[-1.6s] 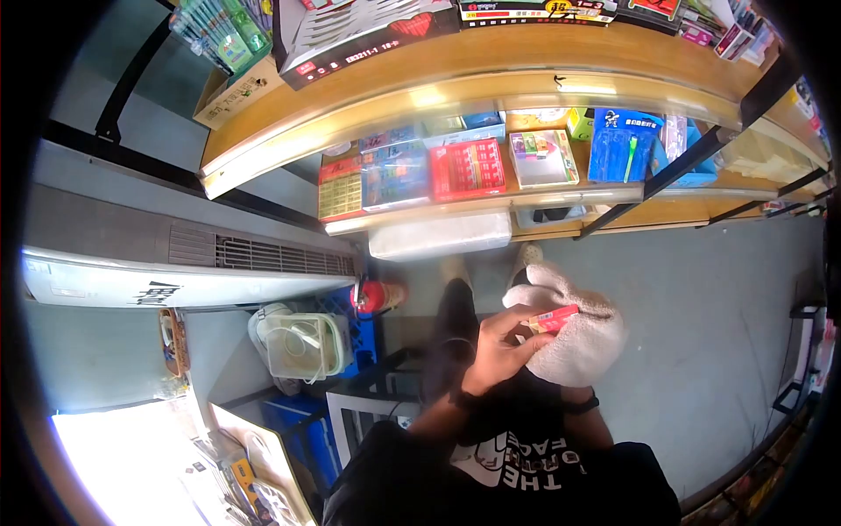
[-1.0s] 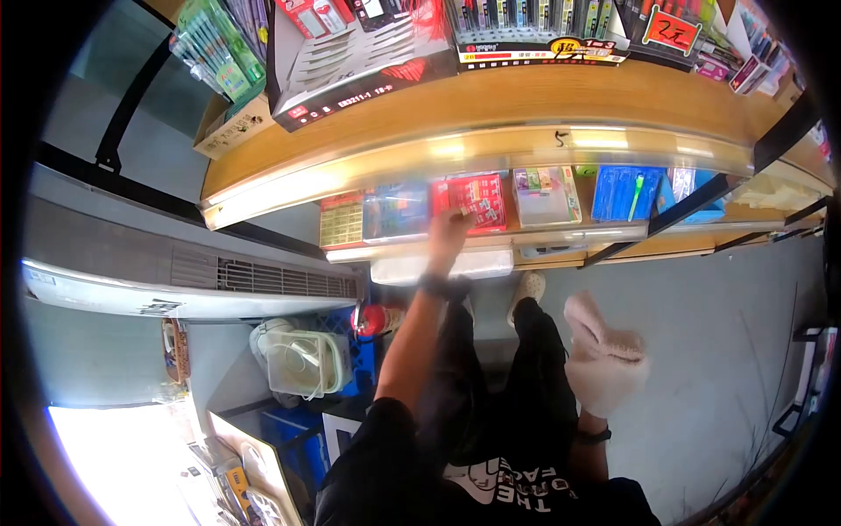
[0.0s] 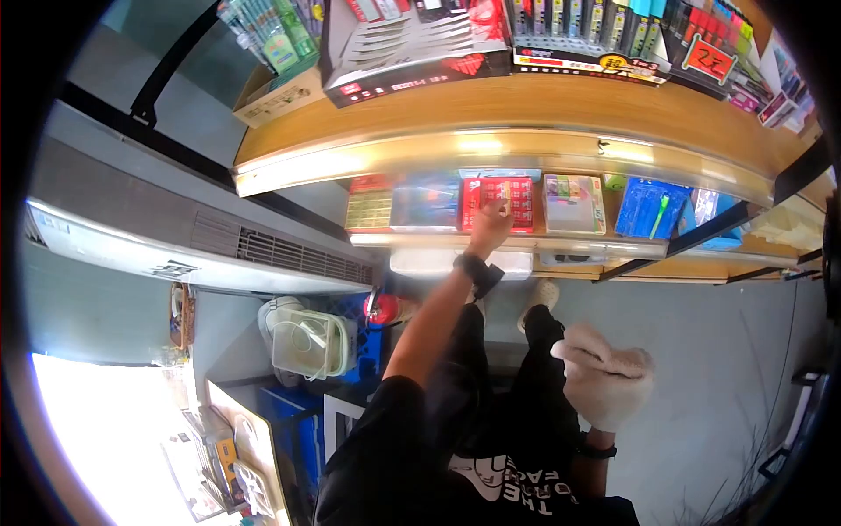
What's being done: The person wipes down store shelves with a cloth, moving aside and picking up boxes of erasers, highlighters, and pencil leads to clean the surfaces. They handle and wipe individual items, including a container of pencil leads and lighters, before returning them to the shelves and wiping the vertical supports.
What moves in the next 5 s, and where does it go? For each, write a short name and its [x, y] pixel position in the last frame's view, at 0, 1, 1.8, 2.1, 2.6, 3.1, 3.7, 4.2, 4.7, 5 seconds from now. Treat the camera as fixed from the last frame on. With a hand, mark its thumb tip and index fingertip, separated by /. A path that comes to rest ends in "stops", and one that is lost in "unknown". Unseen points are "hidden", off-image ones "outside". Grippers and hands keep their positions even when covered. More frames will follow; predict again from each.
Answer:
white cleaning cloth: [606, 375] [586, 377] [562, 370] [563, 394] [567, 399] [559, 418] [557, 413] [557, 418] [566, 411] [561, 406]
blue patterned eraser pack: hidden hidden [525, 388] [534, 409] [516, 414] [511, 420] [514, 413] [508, 414] [469, 329] [407, 217]
left hand: [507, 214]/[506, 206] [431, 214]/[424, 212] [510, 407]/[503, 387] [520, 425]/[517, 403] [503, 427]/[510, 407] [506, 426]/[516, 408] [504, 421]/[513, 406] [496, 419]/[503, 405] [448, 335]/[452, 325] [417, 232]/[410, 224]
right hand: [590, 364]/[592, 334] [579, 365]/[583, 329] [544, 373]/[536, 344] [535, 392]/[538, 372] [538, 396]/[544, 371] [536, 401]/[544, 377] [532, 401]/[540, 377] [533, 402]/[539, 380] [532, 401]/[539, 378] [535, 393]/[541, 371]

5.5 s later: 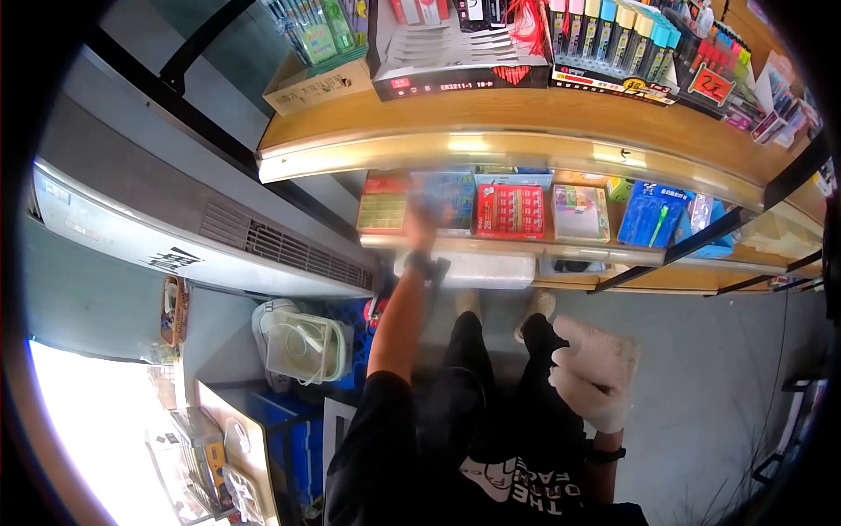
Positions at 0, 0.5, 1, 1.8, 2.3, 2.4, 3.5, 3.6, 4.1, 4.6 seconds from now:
white cleaning cloth: [595, 370] [587, 362] [586, 361] [589, 358] [589, 357] [589, 358] [583, 354] [585, 354] [585, 355] [588, 370]
left hand: [428, 205]/[421, 194] [440, 215]/[439, 209] [444, 211]/[437, 208] [452, 199]/[446, 200] [453, 201]/[441, 199] [454, 203]/[441, 201] [454, 204]/[445, 206] [455, 204]/[446, 206] [450, 198]/[444, 202] [465, 256]/[466, 263]
right hand: [573, 366]/[578, 346] [566, 353]/[569, 334] [562, 354]/[565, 335] [566, 354]/[568, 336] [566, 355]/[568, 339] [566, 356]/[568, 340] [561, 360]/[564, 344] [562, 361]/[564, 344] [563, 364]/[566, 345] [558, 371]/[570, 340]

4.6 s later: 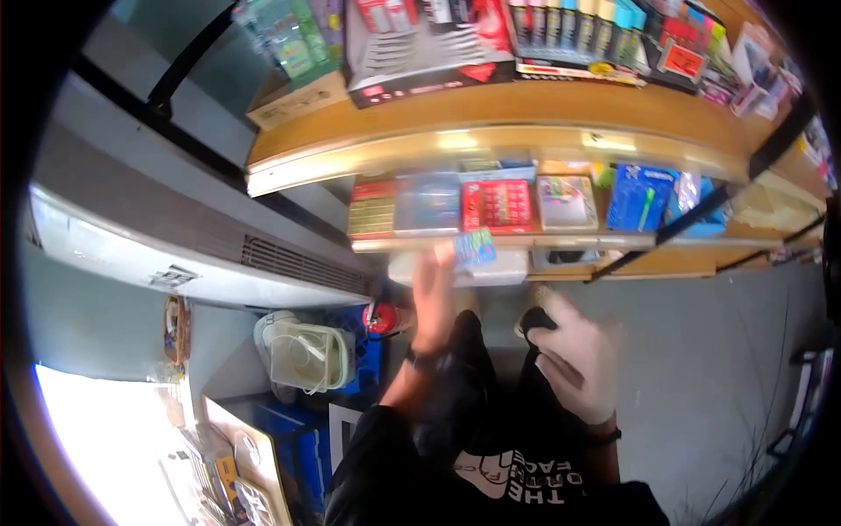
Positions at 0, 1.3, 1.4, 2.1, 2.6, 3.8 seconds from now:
white cleaning cloth: [580, 355] [586, 404] [585, 407] [576, 397] [583, 398] [576, 411]
blue patterned eraser pack: [470, 250] [539, 409] [538, 412] [547, 411] [547, 403] [533, 412]
left hand: [448, 251]/[450, 258] [506, 400]/[516, 402] [507, 400]/[517, 402] [527, 414]/[532, 405] [543, 429]/[545, 390] [538, 443]/[531, 385]
right hand: [549, 359]/[558, 327] [532, 419]/[547, 394] [534, 419]/[546, 397] [547, 405]/[561, 377] [535, 408]/[559, 366] [535, 415]/[545, 387]

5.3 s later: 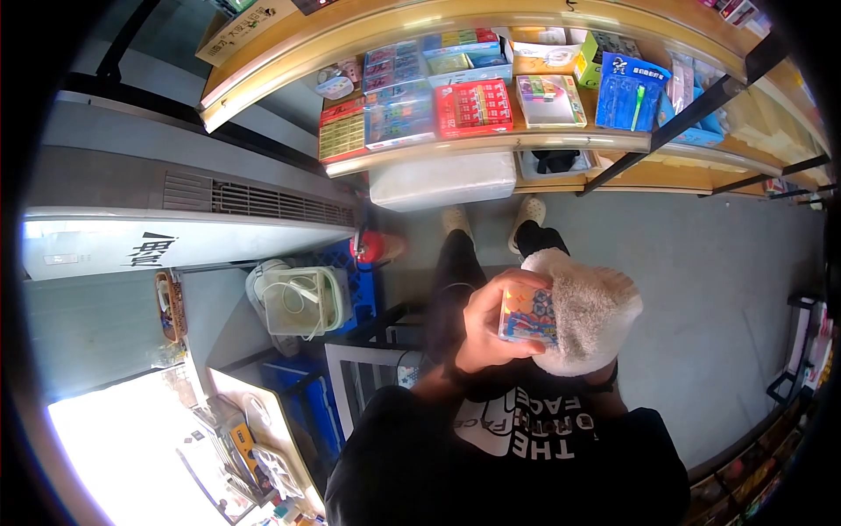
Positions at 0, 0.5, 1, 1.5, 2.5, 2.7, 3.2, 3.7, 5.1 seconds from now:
white cleaning cloth: [587, 313] [588, 312] [591, 313] [588, 304] hidden hidden hidden hidden [565, 267]
blue patterned eraser pack: [530, 314] [531, 312] [536, 315] [541, 294] [382, 111] [378, 105] hidden hidden hidden
left hand: [546, 355]/[537, 282] [548, 354]/[537, 277] [545, 359]/[536, 279] [548, 315]/[543, 263] [397, 121]/[387, 117] [394, 114]/[384, 109] [408, 111]/[391, 107] [405, 115]/[395, 111] [530, 261]/[532, 228]
right hand: [571, 324]/[570, 277] [553, 319]/[557, 279] [550, 314]/[554, 278] [556, 304]/[561, 246] unknown

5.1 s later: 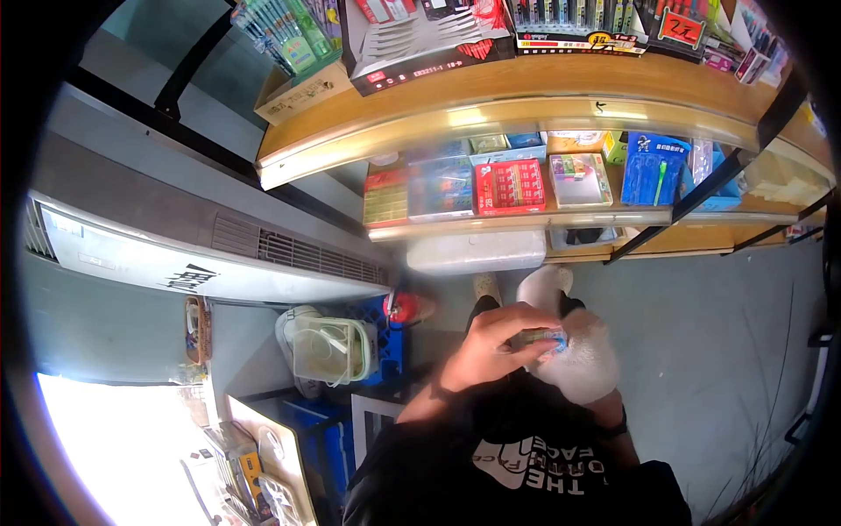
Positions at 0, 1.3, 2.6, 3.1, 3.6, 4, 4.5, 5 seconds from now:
white cleaning cloth: [580, 350] [601, 366] [606, 331] [612, 343] [624, 371] [629, 383] [619, 388] [617, 387]
blue patterned eraser pack: [539, 341] [556, 355] hidden hidden hidden hidden hidden hidden
left hand: [550, 346]/[553, 320] [547, 364]/[547, 348] [449, 192]/[446, 182] [468, 206]/[458, 196] [482, 225]/[463, 200] [551, 319]/[571, 291] outside outside
right hand: [542, 360]/[553, 332] [562, 371]/[571, 347] [578, 330]/[586, 308] [585, 343]/[593, 318] [586, 371]/[605, 351] [584, 389]/[608, 368] [574, 406]/[589, 381] [577, 404]/[591, 380]

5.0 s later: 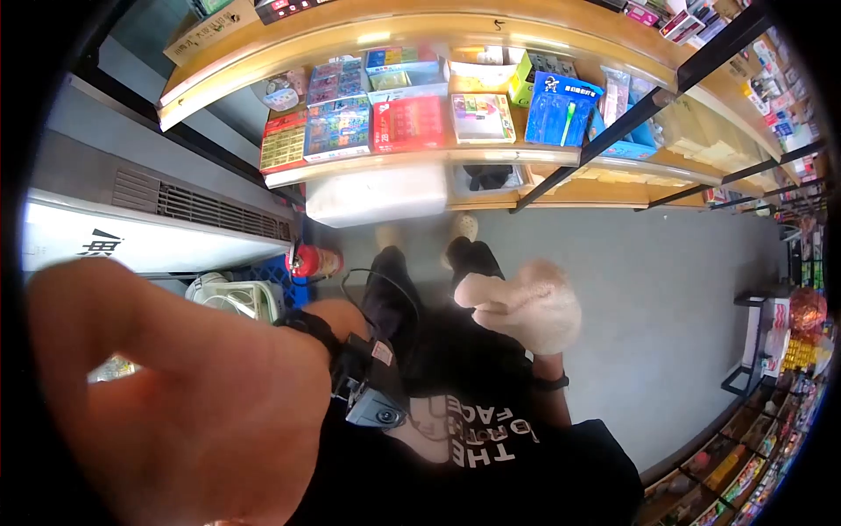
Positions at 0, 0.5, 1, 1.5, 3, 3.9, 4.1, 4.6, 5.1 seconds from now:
white cleaning cloth: [531, 306] [529, 303] [524, 299] [530, 286] [535, 279] [534, 250] [514, 252] [515, 276] [512, 279]
small red eraser pack: hidden hidden hidden hidden [414, 108] [476, 218] [487, 265] [485, 286] [482, 290]
right hand: [489, 327]/[500, 301] [486, 328]/[498, 301] [483, 312]/[503, 288] [497, 286]/[522, 268] [505, 276]/[516, 260] [491, 253]/[494, 230] [492, 261]/[499, 235] [489, 284]/[506, 249] [477, 281]/[493, 248]

